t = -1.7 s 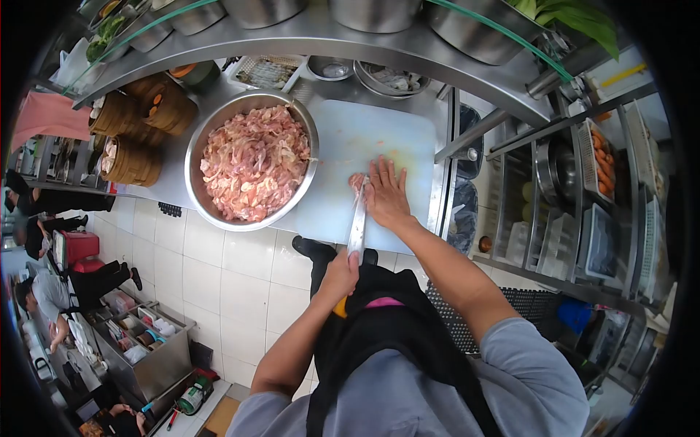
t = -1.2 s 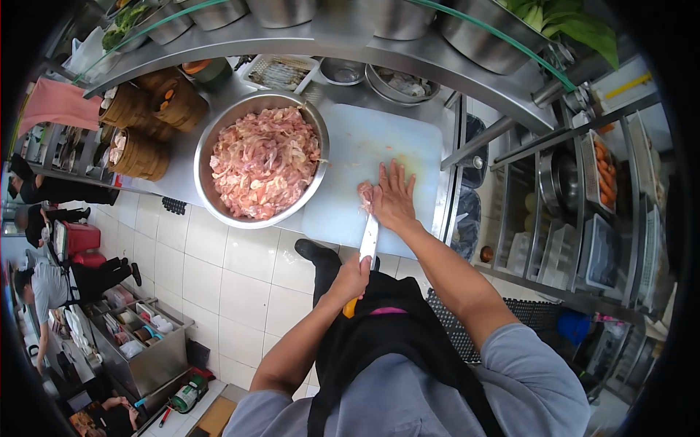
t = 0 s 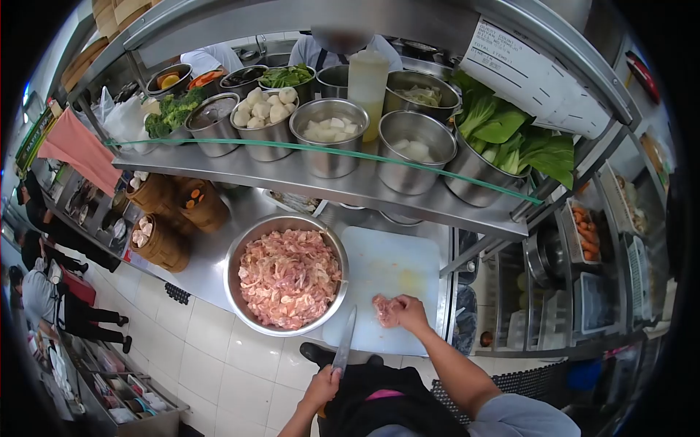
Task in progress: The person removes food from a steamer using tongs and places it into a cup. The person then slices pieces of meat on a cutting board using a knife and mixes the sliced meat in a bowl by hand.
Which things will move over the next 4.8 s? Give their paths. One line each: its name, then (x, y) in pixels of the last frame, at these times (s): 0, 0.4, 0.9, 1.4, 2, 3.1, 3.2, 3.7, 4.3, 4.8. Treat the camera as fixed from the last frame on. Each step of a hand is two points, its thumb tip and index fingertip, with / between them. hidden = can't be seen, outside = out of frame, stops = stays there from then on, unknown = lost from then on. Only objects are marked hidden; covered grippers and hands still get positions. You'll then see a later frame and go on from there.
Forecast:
kitchen knife with yellow handle: (341, 356) (340, 355) (345, 351) (354, 339) (367, 339) (365, 344) (368, 342) (369, 343) (364, 340) (378, 333)
piece of raw chicken: (387, 311) (404, 312) (405, 314) (403, 316) (392, 313) (393, 312) (391, 312) (404, 318) stops
left hand: (340, 367)/(336, 375) (339, 365)/(335, 373) (344, 362)/(338, 363) (354, 353)/(347, 350) (362, 355)/(357, 349) (356, 360)/(350, 356) (361, 356)/(356, 351) (360, 362)/(355, 356) (358, 358)/(352, 352) (372, 348)/(368, 340)
right hand: (391, 304)/(392, 301) (395, 303)/(385, 304) (400, 302)/(402, 295) (390, 301)/(390, 296) (385, 314)/(383, 307) (390, 317)/(390, 310) (388, 316)/(388, 310) (399, 313)/(399, 308) stops

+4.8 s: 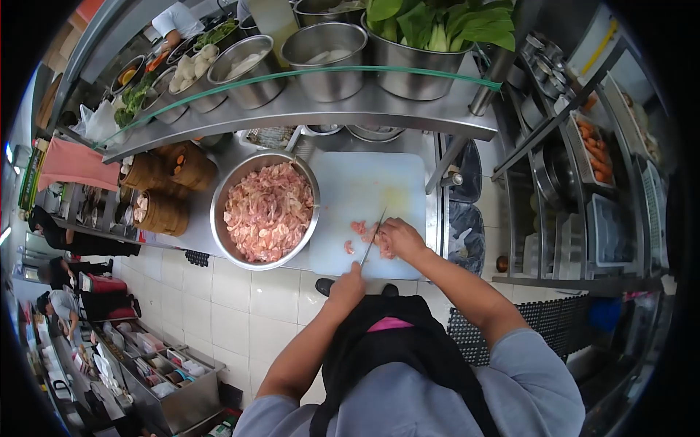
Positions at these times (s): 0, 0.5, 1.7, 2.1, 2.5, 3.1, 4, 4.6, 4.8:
kitchen knife with yellow handle: (364, 258) (357, 263) (361, 263) (355, 275) (346, 260) (352, 261) (347, 265) (371, 257) (357, 264)
left hand: (359, 273)/(354, 266) (346, 285)/(341, 280) (355, 280)/(351, 273) (350, 296)/(344, 291) (341, 278)/(336, 274) (342, 278)/(338, 272) (343, 283)/(338, 278) (365, 271)/(360, 265) (350, 280)/(344, 277)

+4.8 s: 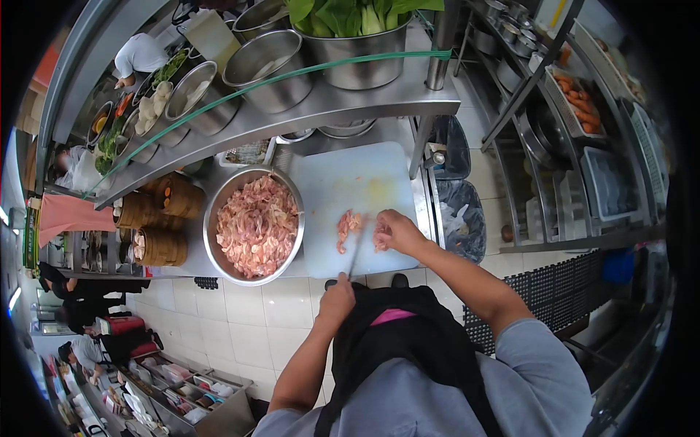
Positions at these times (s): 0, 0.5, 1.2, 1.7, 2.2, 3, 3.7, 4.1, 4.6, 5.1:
kitchen knife with yellow handle: (352, 262) (368, 254) (363, 271) (350, 270) (354, 276) (361, 273) (359, 279) (368, 258) (364, 281) (341, 270)
piece of raw chicken: (382, 235) (381, 239) (379, 240) (380, 241) (372, 238) (377, 243) (378, 244) (374, 243) (380, 245) (354, 233)
left hand: (348, 280)/(342, 277) (363, 272)/(358, 265) (353, 291)/(349, 283) (345, 286)/(342, 282) (351, 289)/(346, 284) (356, 291)/(351, 286) (351, 297)/(346, 292) (363, 277)/(358, 272) (357, 301)/(352, 295) (338, 284)/(332, 279)
right hand: (381, 233)/(381, 224) (381, 238)/(379, 232) (382, 241)/(379, 236) (383, 241)/(380, 237) (372, 238)/(370, 233) (381, 241)/(378, 238) (380, 243)/(380, 243) (378, 245)/(377, 243) (382, 244)/(382, 244) (377, 241)/(377, 238)

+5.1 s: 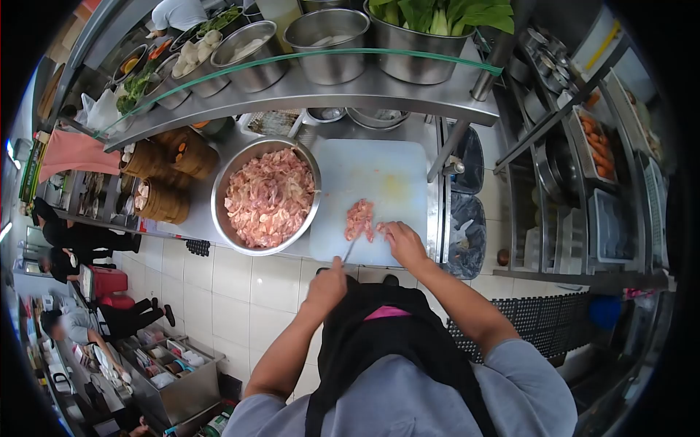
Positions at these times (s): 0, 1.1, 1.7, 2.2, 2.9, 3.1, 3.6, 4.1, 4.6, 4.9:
kitchen knife with yellow handle: (347, 256) (326, 246) hidden hidden hidden (359, 232) (362, 222) stops
heap of sliced raw chicken: (270, 199) (270, 199) (265, 200) (297, 197) (280, 201) (280, 203) (298, 206) (288, 200) (292, 203) (294, 203)
left hand: (340, 269)/(335, 264) (319, 261)/(315, 256) (328, 261)/(332, 249) (323, 263)/(330, 243) (324, 256)/(327, 247) (336, 240)/(337, 224) (277, 256)/(288, 247) (248, 191)/(251, 181) (262, 162)/(263, 159) (269, 160)/(276, 170)
right hand: (386, 234)/(386, 231) (376, 205)/(376, 202) (232, 187)/(232, 178) (246, 214)/(247, 198) (253, 169)/(254, 160) (235, 182)/(239, 170) (256, 187)/(261, 181) (274, 190)/(274, 167) (277, 153)/(284, 164) (276, 147)/(279, 161)

